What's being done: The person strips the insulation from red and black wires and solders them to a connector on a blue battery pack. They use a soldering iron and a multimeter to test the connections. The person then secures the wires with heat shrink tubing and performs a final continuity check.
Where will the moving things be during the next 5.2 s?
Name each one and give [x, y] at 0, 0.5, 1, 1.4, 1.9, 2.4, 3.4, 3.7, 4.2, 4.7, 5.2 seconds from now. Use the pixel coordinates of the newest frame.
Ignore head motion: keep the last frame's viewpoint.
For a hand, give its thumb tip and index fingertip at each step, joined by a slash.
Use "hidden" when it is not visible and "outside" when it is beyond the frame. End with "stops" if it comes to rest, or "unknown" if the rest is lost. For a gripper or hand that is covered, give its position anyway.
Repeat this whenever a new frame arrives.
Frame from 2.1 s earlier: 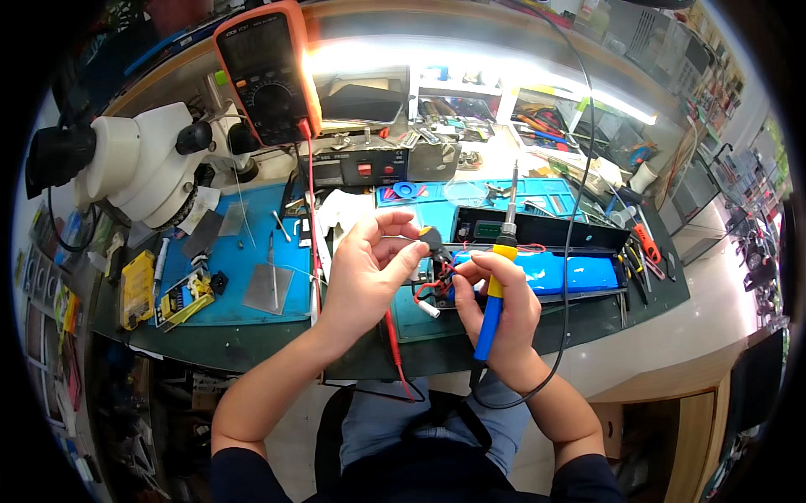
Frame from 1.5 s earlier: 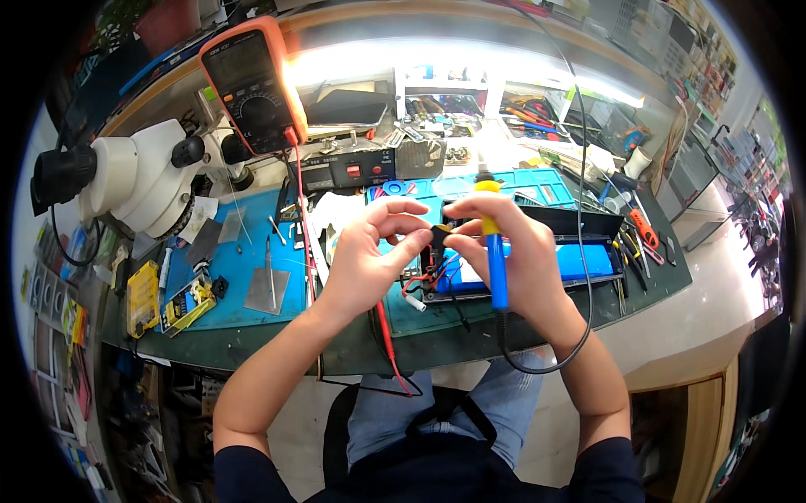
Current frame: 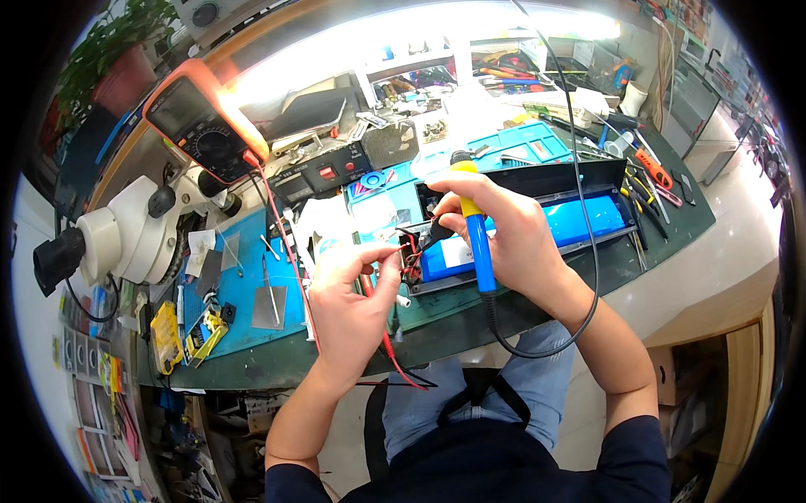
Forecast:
yellow and blue soldering iron: [470, 201] [472, 203] [478, 212] [475, 212] [474, 215] [473, 216] [507, 220] [534, 260] [550, 281] [540, 282] [539, 279]
black connector with round cap: [437, 234] [438, 236] [442, 244] stops
short red battery wire: [393, 255] [401, 259] [412, 258] [411, 261] [407, 259] [412, 259] [414, 262] [416, 264] [420, 270] stops
left hand: [398, 260]/[394, 251] [402, 260]/[398, 254] [410, 264]/[406, 258] [408, 265]/[404, 262] [403, 262]/[400, 258] [407, 261]/[401, 255] [410, 266]/[406, 262] [414, 268]/[408, 264] [415, 274]/[413, 267] [417, 274]/[414, 267] [422, 277]/[414, 268]
right hand: [445, 223]/[435, 182] [447, 227]/[436, 189] [456, 240]/[445, 204] [450, 249]/[445, 208] [448, 249]/[444, 208] [447, 254]/[441, 210] [484, 257]/[488, 174] [500, 273]/[513, 225] [538, 283]/[542, 264] [530, 285]/[534, 266] [533, 285]/[535, 265]

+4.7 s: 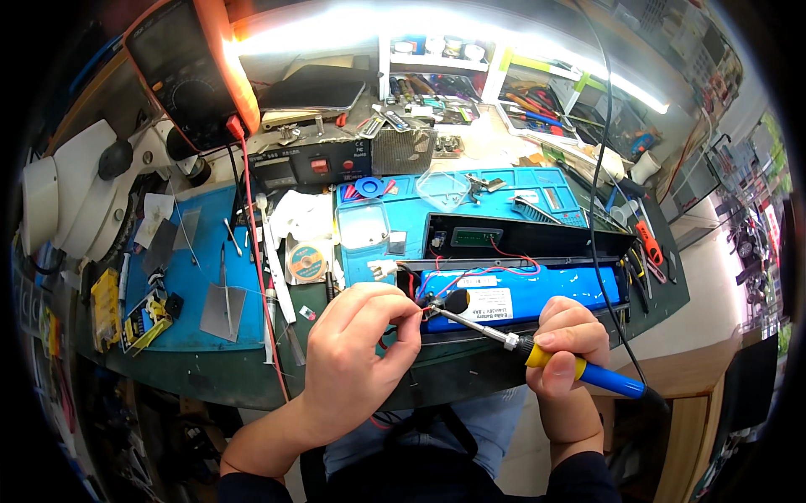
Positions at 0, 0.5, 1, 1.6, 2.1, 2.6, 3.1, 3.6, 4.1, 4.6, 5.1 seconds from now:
yellow and blue soldering iron: [550, 360] [549, 356] [552, 356] [556, 351] [560, 336] [560, 340] [558, 344] [556, 345] [555, 348] stops
right hand: [541, 363]/[545, 340] [544, 364]/[545, 338] [545, 359]/[549, 335] [560, 349]/[553, 327] [572, 322]/[560, 317] [570, 330]/[558, 319] [564, 338]/[558, 322] [558, 341]/[555, 324] [552, 347]/[556, 325] [552, 352]/[553, 331] [546, 352]/[552, 332]

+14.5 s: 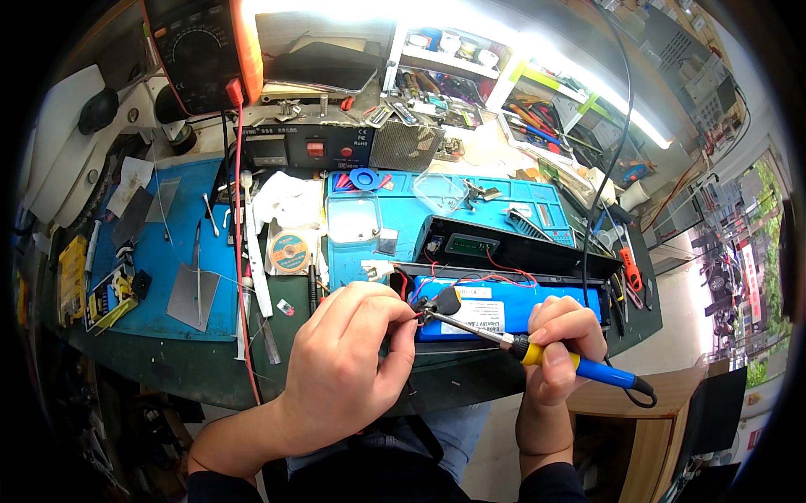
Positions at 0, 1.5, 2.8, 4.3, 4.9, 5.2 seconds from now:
yellow and blue soldering iron: [545, 356] [547, 358] [475, 298] [486, 316] [491, 325] [501, 330]
black connector with round cap: [445, 302] [445, 302] [441, 309] [449, 318] [451, 330] [452, 332]
grey square sheet: [193, 298] [193, 298] [193, 298] [187, 291] [142, 305] [468, 277]
short red battery wire: [416, 317] [414, 315] [405, 317] [386, 333] stops
left hand: [401, 324]/[405, 316] [400, 322]/[402, 315] [398, 318]/[396, 310] [193, 316]/[180, 259] [121, 286]/[129, 261] [422, 235]/[437, 215]
right hand: [542, 348]/[540, 335] [548, 350]/[543, 333] [445, 326]/[445, 282] [445, 331]/[468, 294] [449, 337]/[471, 303] [451, 338]/[479, 309]

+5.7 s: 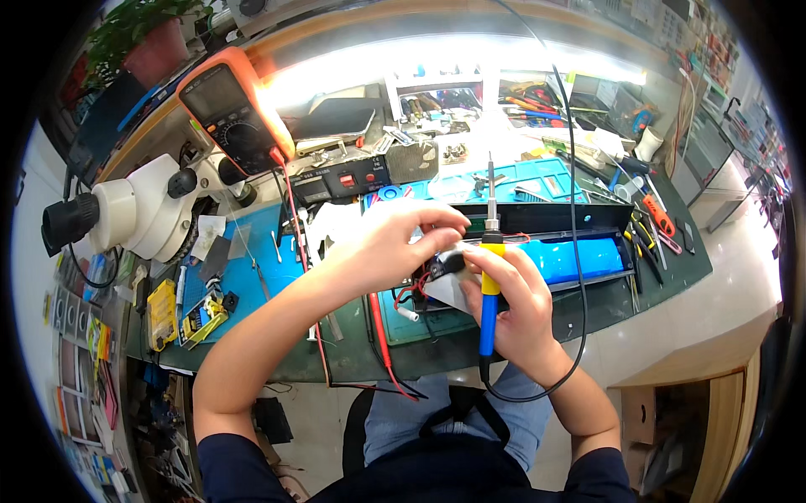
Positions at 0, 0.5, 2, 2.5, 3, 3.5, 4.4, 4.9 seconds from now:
yellow and blue soldering iron: [491, 269] [481, 263] [573, 285] [555, 299] stops
short red battery wire: [405, 293] [424, 281] [437, 281] stops
left hand: [450, 232]/[456, 224] [424, 291]/[422, 274] [433, 289]/[427, 286] [439, 292]/[427, 289] stops
right hand: [469, 285]/[467, 249] [458, 285]/[458, 247] [545, 287]/[557, 256] [543, 309]/[543, 282] [536, 300]/[537, 281] stops

